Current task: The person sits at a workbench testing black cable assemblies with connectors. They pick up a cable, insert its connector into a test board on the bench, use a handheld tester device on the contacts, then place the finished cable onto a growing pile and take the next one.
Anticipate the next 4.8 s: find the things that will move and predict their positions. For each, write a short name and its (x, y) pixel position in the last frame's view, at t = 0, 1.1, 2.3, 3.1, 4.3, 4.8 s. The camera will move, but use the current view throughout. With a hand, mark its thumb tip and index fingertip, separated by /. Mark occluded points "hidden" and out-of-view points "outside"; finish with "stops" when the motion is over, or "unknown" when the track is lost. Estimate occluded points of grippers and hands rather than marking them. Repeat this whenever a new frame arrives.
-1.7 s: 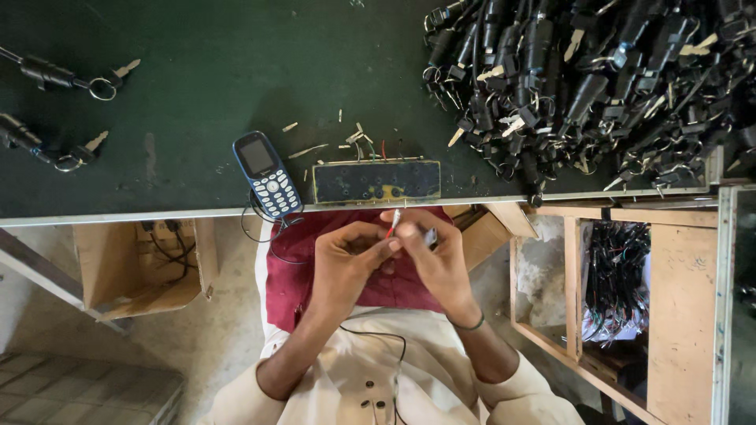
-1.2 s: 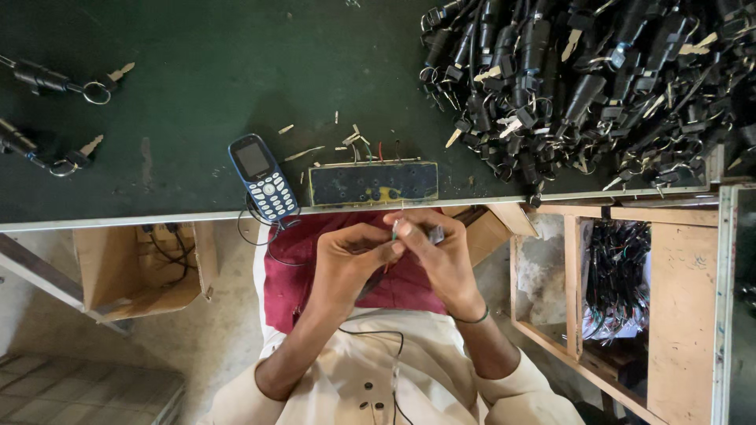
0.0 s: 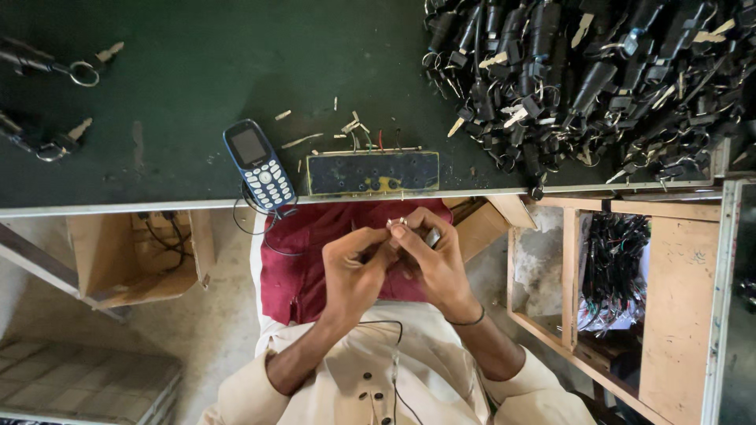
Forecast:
black ignition switch cable with keys: (376, 250) (379, 247) (377, 259) (380, 258) (367, 266) (357, 259)
left hand: (397, 241)/(398, 239) (387, 210)/(382, 216) (369, 210)/(365, 209) (373, 215)/(370, 217) (358, 208)/(355, 214) (371, 208)/(388, 209)
right hand: (398, 226)/(398, 235) (422, 216)/(410, 220) (389, 203)/(383, 206) (389, 203)/(383, 205) (391, 204)/(387, 208) (414, 233)/(404, 222)

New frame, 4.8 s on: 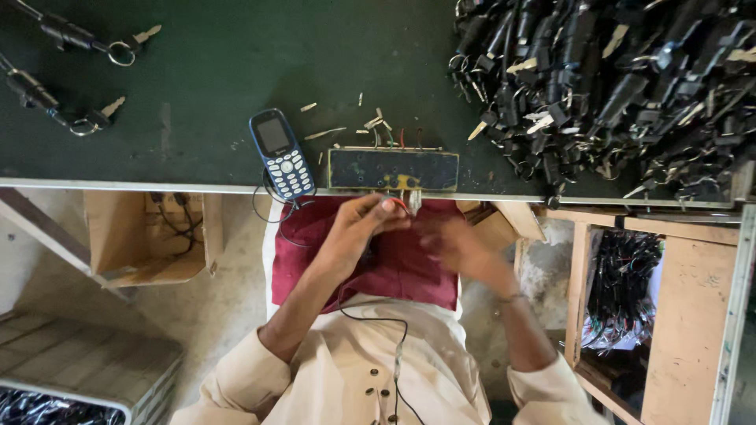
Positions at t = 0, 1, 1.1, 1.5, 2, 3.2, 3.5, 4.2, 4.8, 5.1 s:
black ignition switch cable with keys: (369, 253) (402, 254) (403, 256) (384, 243) (389, 236) (386, 253) (391, 250) (391, 256) (430, 282) (429, 284)
left hand: (387, 204)/(403, 207) (385, 173)/(393, 199) (377, 194)/(363, 222) (426, 268)/(429, 242) (430, 257)/(425, 225) (423, 270)/(416, 248) (424, 269)/(423, 241) (426, 272)/(431, 242) (362, 213)/(388, 231) (368, 210)/(388, 221)
right hand: (425, 233)/(417, 221) (453, 263)/(448, 248) (456, 275)/(447, 255) (449, 264)/(443, 260) (574, 216)/(573, 195) (453, 246)/(452, 239) (455, 238)/(451, 233) (446, 248)/(439, 239) (522, 245)/(525, 223) (520, 241)/(525, 219)

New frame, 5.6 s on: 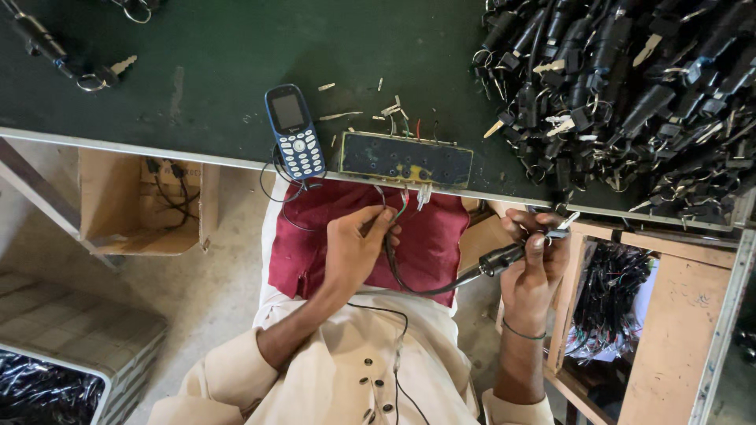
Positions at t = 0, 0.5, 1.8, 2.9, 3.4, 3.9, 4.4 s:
black ignition switch cable with keys: (442, 289) (445, 293) (443, 296) (399, 286) (395, 280) stops
left hand: (389, 215)/(396, 215) (395, 222)/(399, 221) (384, 221)/(393, 222) (385, 228)/(389, 229) (380, 225)/(384, 227) stops
right hand: (538, 235)/(541, 217) (543, 237)/(544, 220) (530, 244)/(528, 225) (413, 212)/(402, 220) (402, 205)/(393, 211) stops

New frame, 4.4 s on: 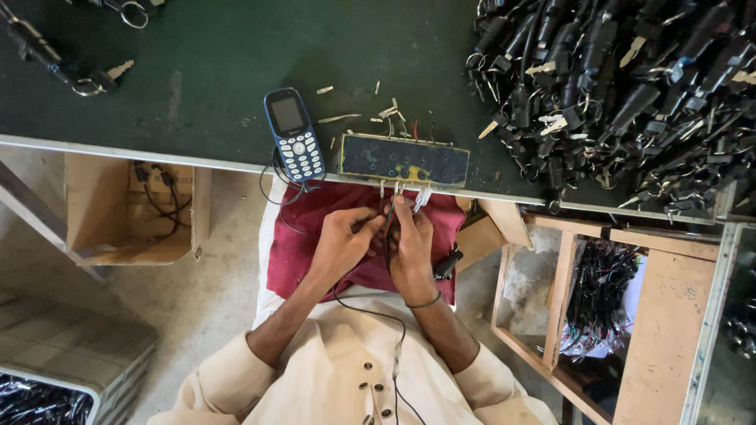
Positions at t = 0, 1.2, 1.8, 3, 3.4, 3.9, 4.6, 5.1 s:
black ignition switch cable with keys: (399, 272) (402, 276) (404, 278) (409, 276) (412, 271) (416, 263) stops
left hand: (380, 219)/(383, 225) (382, 209)/(386, 217) (386, 207)/(388, 210) (387, 205)/(392, 214) (390, 201)/(395, 210) (393, 201)/(397, 209) (397, 201)/(401, 214) (390, 196)/(397, 199)
right hand: (401, 200)/(394, 208) (399, 196)/(396, 206) (412, 192)/(406, 199) (473, 240)/(467, 232) (457, 236)/(454, 234) (475, 255)/(476, 244) (480, 257)/(479, 252) (485, 261)/(485, 256)

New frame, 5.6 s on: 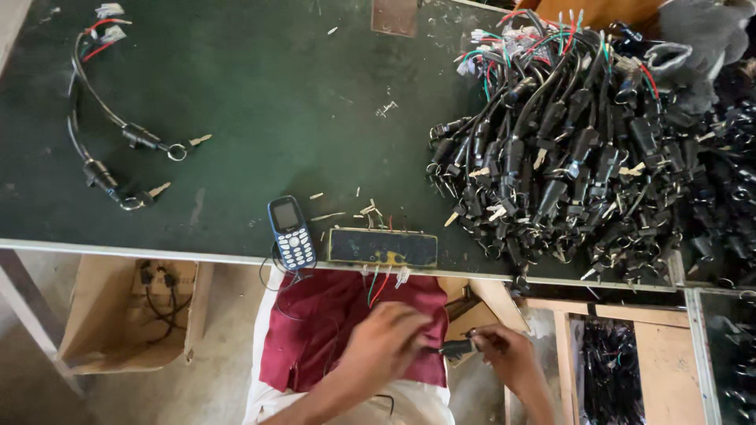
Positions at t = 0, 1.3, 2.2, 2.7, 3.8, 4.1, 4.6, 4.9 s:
black ignition switch cable with keys: (425, 347) (395, 337) (406, 374) (395, 357) (376, 329) (351, 342) (196, 157) (106, 187)
left hand: (421, 340)/(425, 317) (452, 368)/(465, 333) (467, 391)/(446, 368) (426, 362)/(421, 323) (399, 333)/(396, 298) (390, 347)/(400, 301) (205, 207)/(212, 175) (103, 199)/(118, 162)
right hand: (478, 338)/(475, 334) (488, 331)/(486, 319) (512, 385)/(490, 359) (550, 311)/(559, 296) (418, 300)/(390, 297) (429, 319)/(411, 303) (595, 288)/(575, 271) (547, 268)/(527, 271)

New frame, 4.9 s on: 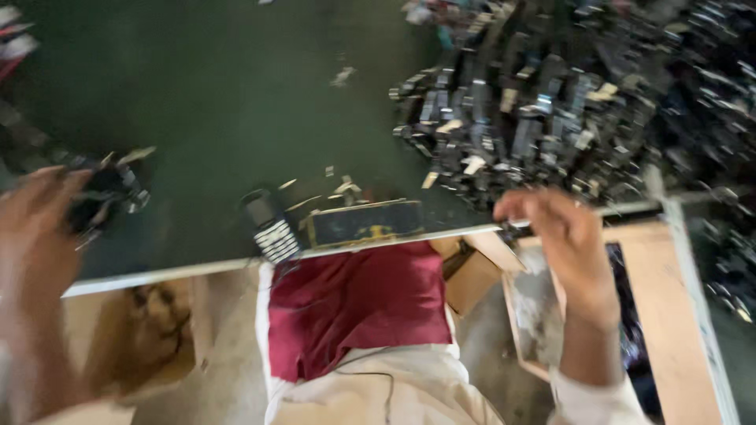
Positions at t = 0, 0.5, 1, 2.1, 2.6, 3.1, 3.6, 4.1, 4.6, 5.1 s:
black ignition switch cable with keys: (77, 207) (76, 185) stops
black ignition switch cable with keys: hidden hidden (568, 71) (431, 130) (381, 250) (362, 276) (357, 256) (349, 252) (367, 253) (473, 308)
black ignition switch cable with keys: hidden hidden hidden (475, 109) (456, 138) (481, 157) (547, 128) (532, 123) (513, 134) (549, 128)
left hand: (78, 218)/(82, 176) (254, 261)/(270, 235) (364, 299)/(381, 289) (364, 241)/(369, 212) (341, 182)/(381, 171) (238, 224)/(281, 218) (192, 250)/(234, 247) (186, 248)/(231, 242) (328, 244)/(260, 213) (489, 266)/(475, 236)
right hand: (534, 196)/(516, 204) (570, 14)/(583, 31) (541, 13)/(560, 15) (438, 168)/(425, 154) (416, 253)/(414, 240) (455, 201)/(451, 205) (551, 136)/(525, 131) (537, 138)/(514, 130) (522, 156)/(499, 149) (565, 138)/(546, 131)

